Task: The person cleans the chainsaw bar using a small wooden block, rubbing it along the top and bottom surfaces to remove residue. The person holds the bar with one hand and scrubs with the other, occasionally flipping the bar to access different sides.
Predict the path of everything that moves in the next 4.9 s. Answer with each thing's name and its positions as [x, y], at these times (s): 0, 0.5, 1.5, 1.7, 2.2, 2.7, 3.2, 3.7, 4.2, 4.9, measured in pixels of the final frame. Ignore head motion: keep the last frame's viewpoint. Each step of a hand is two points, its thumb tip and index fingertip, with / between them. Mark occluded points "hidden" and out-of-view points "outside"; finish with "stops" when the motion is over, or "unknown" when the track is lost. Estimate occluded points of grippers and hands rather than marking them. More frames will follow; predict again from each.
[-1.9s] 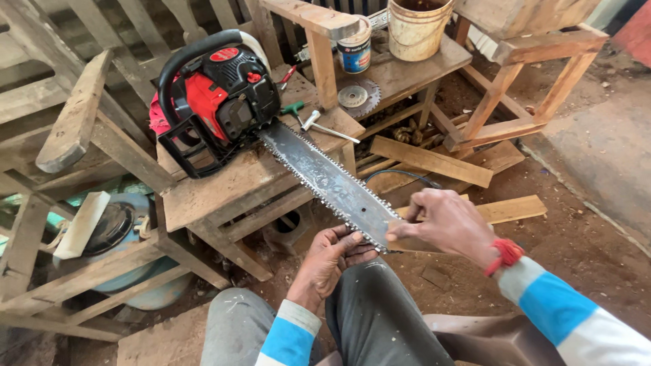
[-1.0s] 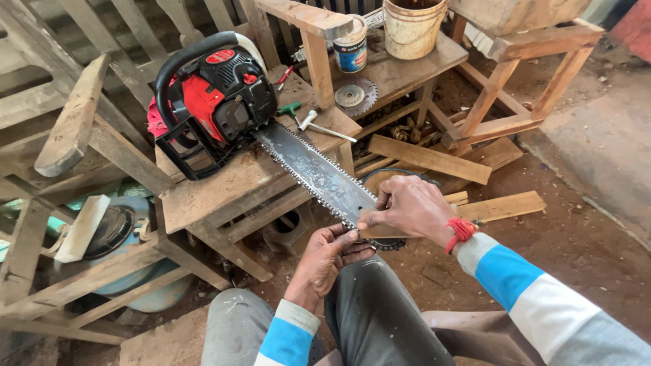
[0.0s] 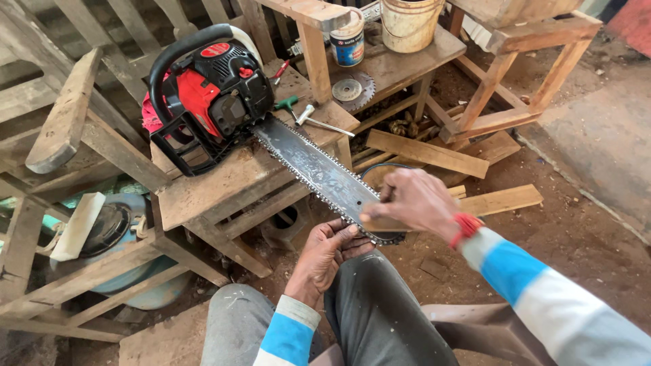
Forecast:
small wooden block: [390, 225] [405, 234] [415, 236] [392, 228] [395, 229] [399, 230] [404, 230] [404, 231] [405, 232] [380, 220]
right hand: [365, 213]/[391, 205] [382, 224]/[403, 210] [387, 231]/[416, 215] [364, 222]/[395, 207] [368, 223]/[398, 208] [371, 224]/[402, 207] [373, 225]/[403, 203] [375, 224]/[406, 211] [377, 226]/[407, 211] [356, 214]/[388, 200]

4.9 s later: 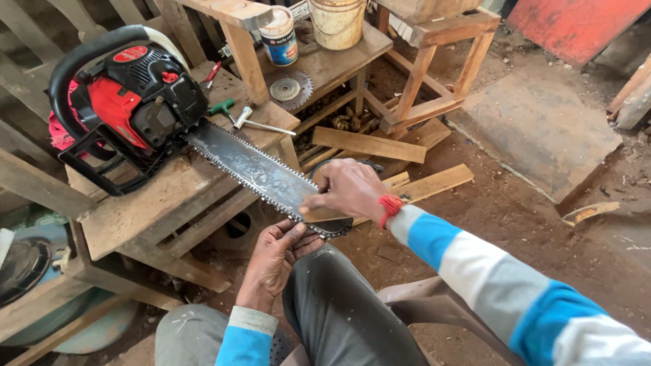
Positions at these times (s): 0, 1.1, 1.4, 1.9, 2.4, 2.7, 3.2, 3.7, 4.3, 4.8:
small wooden block: [328, 213] [367, 220] [366, 219] [366, 222] [363, 226] [364, 222] [387, 202] [402, 183] [399, 175] [325, 150]
left hand: [302, 224]/[309, 221] [317, 226]/[324, 226] [316, 226]/[324, 226] [316, 226]/[323, 226] [317, 225]/[324, 226] [316, 225]/[324, 225] [317, 222]/[326, 222] [332, 218]/[339, 214] [342, 210]/[348, 245] [337, 169]/[327, 146]
right hand: [303, 212]/[333, 194] [345, 211]/[372, 199] [343, 208]/[369, 198] [343, 215]/[372, 200] [339, 219]/[368, 201] [341, 215]/[371, 196] [363, 179]/[386, 188] [383, 158]/[372, 167] [422, 133]/[381, 150] [348, 140]/[334, 135]

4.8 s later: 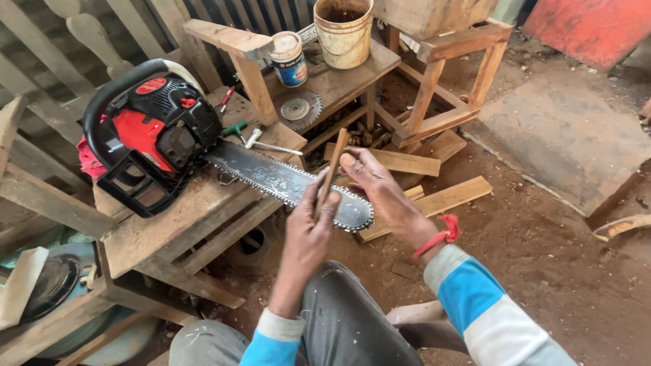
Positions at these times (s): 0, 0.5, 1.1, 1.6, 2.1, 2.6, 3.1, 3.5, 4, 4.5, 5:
small wooden block: [332, 173] [334, 218] [339, 215] [335, 213] [319, 212] [336, 218] [331, 206] [342, 206] [339, 208] [348, 217] [344, 211]
left hand: [342, 192]/[334, 169] [339, 238]/[328, 208] [348, 235]/[338, 202] [342, 224]/[333, 201] [299, 188]/[336, 191] [339, 234]/[340, 211] [342, 221]/[336, 204] [351, 222]/[347, 204] stops
right hand: [353, 163]/[342, 158] [382, 173]/[371, 199] [382, 166]/[360, 199] [382, 164]/[357, 199] [380, 166]/[359, 201] [383, 164]/[360, 202] [384, 163]/[361, 201] [387, 163]/[362, 203] [391, 162]/[365, 208] stops

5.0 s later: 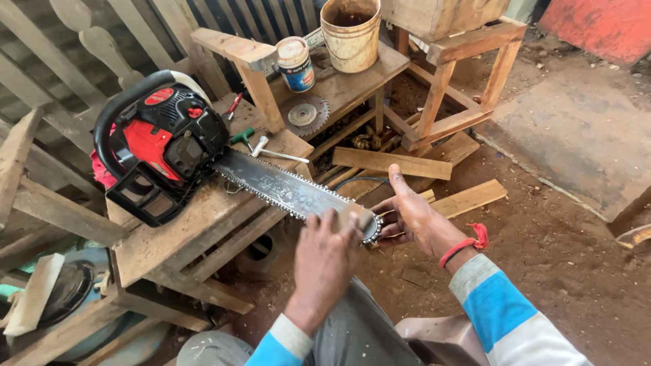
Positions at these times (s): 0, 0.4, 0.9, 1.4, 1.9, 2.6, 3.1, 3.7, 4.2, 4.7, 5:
small wooden block: [349, 222] [353, 227] [347, 230] [347, 236] [350, 235] [357, 226] [355, 222] [348, 232] [350, 231] [350, 230] [350, 217]
left hand: [358, 235]/[353, 216] [356, 239]/[352, 219] [352, 241]/[353, 221] [347, 257]/[350, 237] [349, 254]/[353, 234] [358, 246]/[362, 225] [358, 241]/[361, 222] [349, 254]/[354, 234] [352, 250]/[354, 231] [354, 251]/[356, 229] [357, 233]/[356, 214]

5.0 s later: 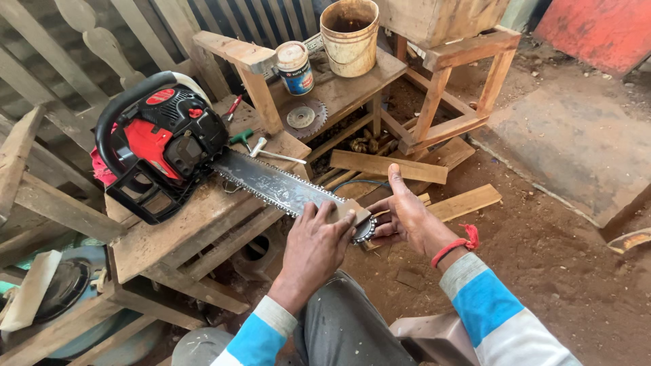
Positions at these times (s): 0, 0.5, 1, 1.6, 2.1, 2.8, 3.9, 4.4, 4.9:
small wooden block: [346, 217] [337, 215] [334, 215] [334, 213] [347, 222] [338, 228] [270, 193] [275, 195] [328, 234]
left hand: [352, 232]/[351, 214] [348, 227]/[345, 212] [340, 231]/[339, 211] [345, 231]/[346, 216] [341, 235]/[345, 219] [331, 241]/[343, 225] [272, 200]/[277, 191] [265, 210]/[289, 195] [315, 253]/[335, 231]

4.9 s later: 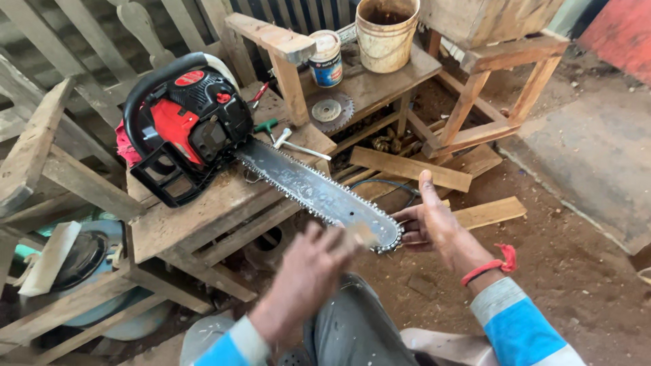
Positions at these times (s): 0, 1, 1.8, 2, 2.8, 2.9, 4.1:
small wooden block: [352, 240] [338, 229] [306, 204] [350, 234] [311, 208] [320, 218] [323, 218]
left hand: [337, 257]/[360, 238] [327, 250]/[345, 232] [307, 215]/[319, 201] [340, 261]/[358, 238] [314, 224]/[327, 204] [322, 239]/[342, 216] [329, 241]/[342, 223]

